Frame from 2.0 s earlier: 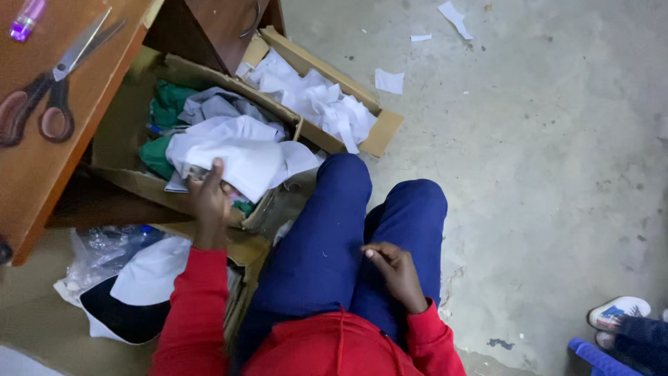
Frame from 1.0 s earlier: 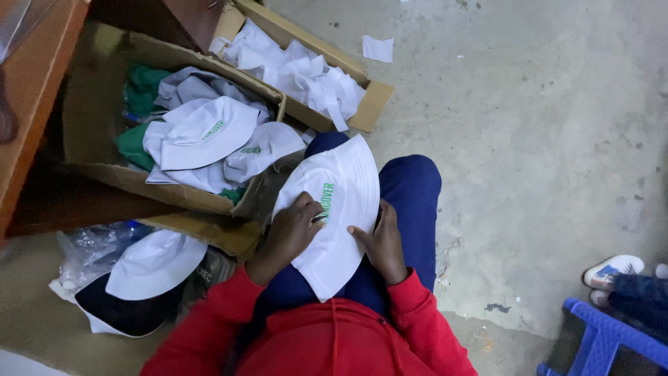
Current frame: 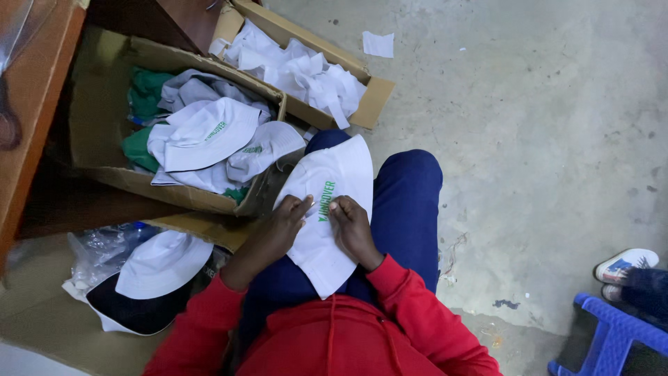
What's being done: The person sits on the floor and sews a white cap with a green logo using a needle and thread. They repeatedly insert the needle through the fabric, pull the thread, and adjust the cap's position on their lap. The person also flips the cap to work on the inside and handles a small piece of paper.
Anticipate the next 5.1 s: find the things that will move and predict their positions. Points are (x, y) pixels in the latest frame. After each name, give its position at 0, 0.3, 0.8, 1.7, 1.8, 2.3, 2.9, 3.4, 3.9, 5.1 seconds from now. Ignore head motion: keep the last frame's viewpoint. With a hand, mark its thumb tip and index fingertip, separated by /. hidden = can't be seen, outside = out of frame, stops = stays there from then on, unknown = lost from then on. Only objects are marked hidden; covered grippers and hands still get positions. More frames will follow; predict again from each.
small metal thread snips: hidden (309, 219) (309, 221) (308, 225) (309, 224) (315, 231) (317, 230) (328, 240) stops
left hand: (304, 227)/(314, 210) (300, 233)/(309, 235) (300, 234)/(313, 223) (311, 236)/(317, 223) (311, 236)/(318, 222) (316, 242)/(322, 229) (321, 242)/(323, 225) (332, 254)/(334, 241) (330, 254)/(334, 244) (328, 251)/(333, 238)
right hand: (333, 209)/(329, 220) (335, 208)/(332, 220) (366, 204)/(390, 187) (361, 215)/(375, 194) (364, 212)/(378, 195) (329, 221)/(345, 211) (361, 221)/(358, 214) (362, 236)/(348, 231) (366, 240)/(354, 234) (362, 236)/(350, 232)

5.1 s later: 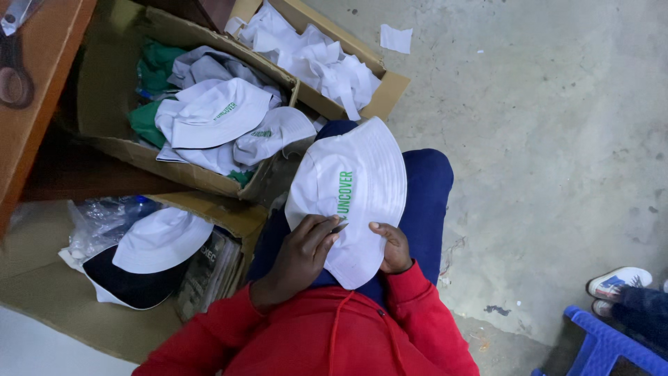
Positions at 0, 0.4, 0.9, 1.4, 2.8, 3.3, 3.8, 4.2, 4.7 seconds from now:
right hand: (369, 228)/(357, 223) (371, 232)/(359, 227) (372, 231)/(357, 224) (372, 233)/(356, 225) (375, 234)/(359, 227) (378, 240)/(359, 226) (386, 233)/(353, 218) (386, 236)/(353, 218) (390, 239)/(354, 217)

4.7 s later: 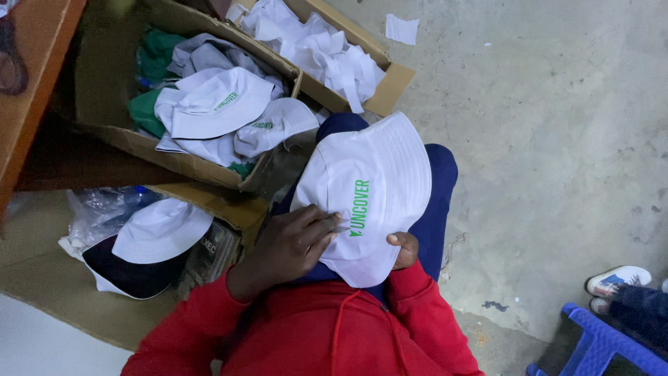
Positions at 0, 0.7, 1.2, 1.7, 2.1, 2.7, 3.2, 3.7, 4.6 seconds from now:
right hand: (392, 236)/(355, 212) (389, 234)/(355, 215) (389, 232)/(354, 217) (387, 231)/(353, 216) (388, 232)/(354, 214) (388, 229)/(353, 218) (384, 232)/(352, 217) (377, 238)/(356, 217) (378, 237)/(354, 219)

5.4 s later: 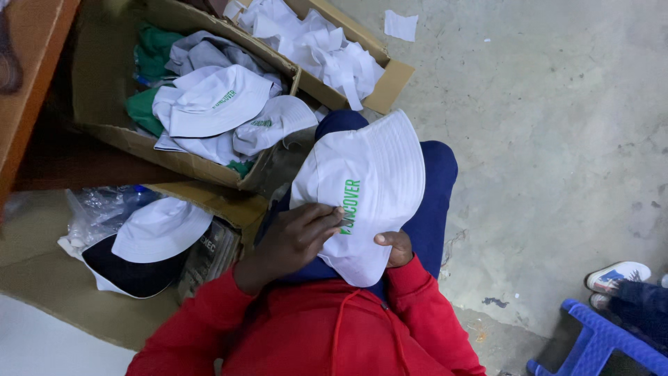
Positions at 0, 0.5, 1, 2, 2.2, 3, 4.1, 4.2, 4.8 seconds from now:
left hand: (341, 235)/(345, 225) (337, 230)/(343, 226) (333, 228)/(342, 222) (334, 233)/(335, 225) (334, 232)/(337, 224) (336, 229)/(341, 217) (328, 228)/(335, 221) stops
right hand: (373, 241)/(356, 212) (377, 232)/(352, 207) (375, 239)/(352, 213) (384, 236)/(348, 219) (384, 234)/(349, 223) (383, 241)/(351, 218) (381, 236)/(347, 219) (383, 240)/(352, 221) (381, 241)/(348, 224)

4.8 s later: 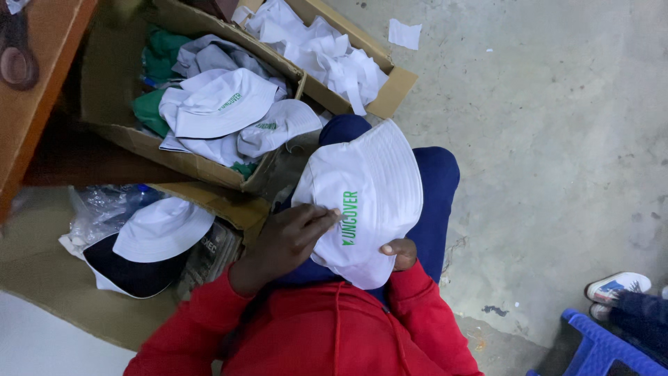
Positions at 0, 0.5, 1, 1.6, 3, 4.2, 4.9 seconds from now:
right hand: (384, 245)/(352, 227) (385, 248)/(349, 234) (385, 252)/(352, 231) (382, 252)/(352, 229) (378, 261)/(345, 208) (393, 252)/(368, 213) (393, 258)/(369, 220)

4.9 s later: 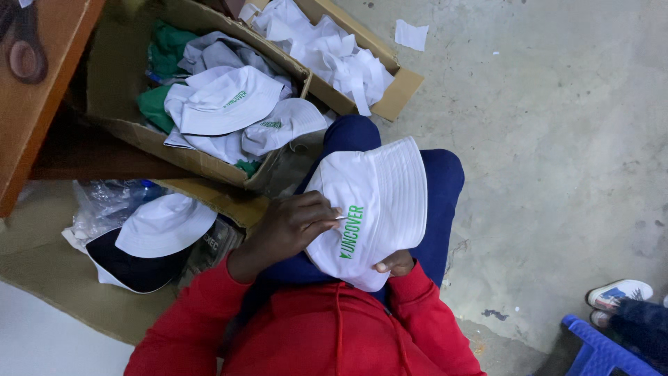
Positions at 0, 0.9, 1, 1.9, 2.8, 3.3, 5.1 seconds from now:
small metal thread snips: (339, 217) (338, 217) (336, 219) (335, 213) (332, 215) (333, 214) (287, 192)
left hand: (342, 228)/(343, 228) (338, 231)/(338, 229) (337, 232)/(335, 233) (337, 228)/(337, 222) (337, 227)/(333, 225) (339, 226)/(340, 218) (315, 201)/(315, 184)
right hand: (397, 261)/(374, 222) (395, 270)/(373, 232) (395, 270)/(372, 232) (392, 269)/(370, 232) (391, 271)/(370, 235) (394, 273)/(372, 237) (377, 257)/(362, 226)

